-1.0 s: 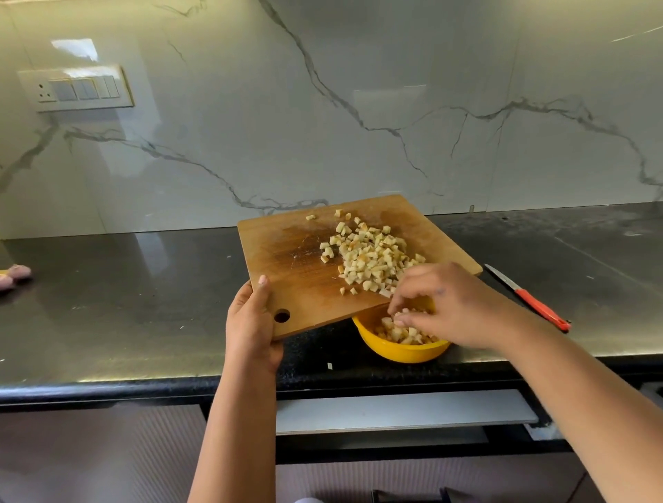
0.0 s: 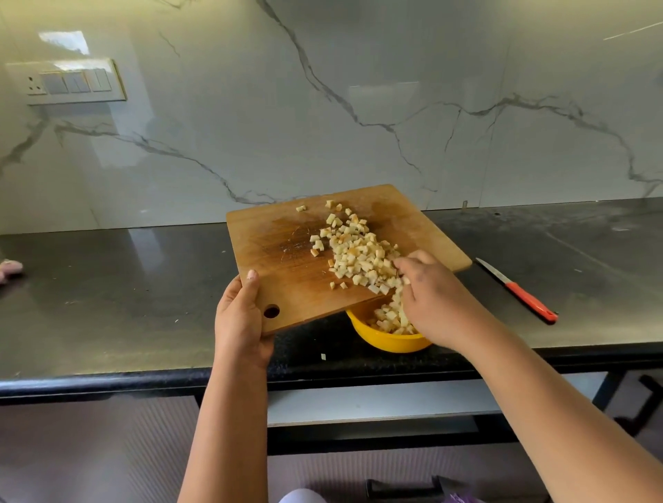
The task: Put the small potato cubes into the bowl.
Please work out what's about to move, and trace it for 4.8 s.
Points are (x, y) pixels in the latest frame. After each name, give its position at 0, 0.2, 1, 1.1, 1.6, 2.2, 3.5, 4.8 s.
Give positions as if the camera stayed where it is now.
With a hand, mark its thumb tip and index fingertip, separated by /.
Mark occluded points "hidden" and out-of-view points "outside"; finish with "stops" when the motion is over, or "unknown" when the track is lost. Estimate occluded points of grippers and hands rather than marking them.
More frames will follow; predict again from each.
wooden cutting board: (338, 255) (339, 256) (334, 252) (333, 254) (327, 249) (323, 248) (318, 249) (319, 257)
small potato cubes: (362, 257) (360, 256) (344, 238) (343, 240) (338, 234) (341, 235) (338, 228) (393, 316)
left hand: (253, 269)/(261, 264) (254, 270)/(261, 266) (248, 269)/(257, 262) (249, 270)/(259, 264) (243, 268)/(252, 262) (242, 264)/(252, 257) (235, 267)/(243, 261) (236, 276)/(244, 268)
right hand: (401, 275)/(390, 251) (414, 292)/(396, 283) (339, 263)/(348, 250) (349, 270)/(355, 258) (410, 282)/(385, 284) (323, 216)/(331, 196) (389, 305)/(383, 294) (383, 299)/(372, 300)

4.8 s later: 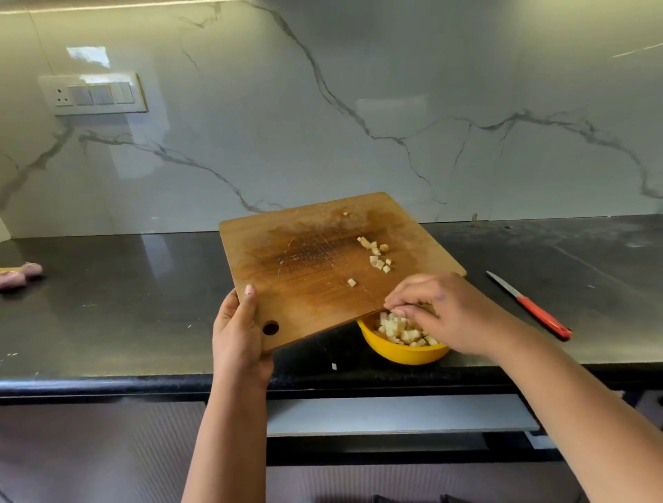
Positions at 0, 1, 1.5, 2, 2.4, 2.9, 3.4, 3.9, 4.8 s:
wooden cutting board: (331, 265) (333, 259) (333, 257) (336, 256) (336, 254) (336, 250) (356, 245) (369, 275) (369, 278)
left hand: (251, 283)/(258, 275) (250, 280)/(258, 271) (251, 277)/(258, 269) (249, 275)/(261, 266) (248, 275)/(259, 267) (250, 268)/(258, 261) (272, 244)/(280, 253) (286, 280)/(285, 283) (415, 368)/(366, 298)
right hand: (395, 309)/(383, 309) (408, 276)/(383, 284) (416, 279)/(384, 287) (373, 195)/(343, 176) (410, 267)/(377, 269) (399, 289)/(385, 273) (446, 243)/(446, 257) (447, 274)/(456, 279) (444, 281)/(437, 278)

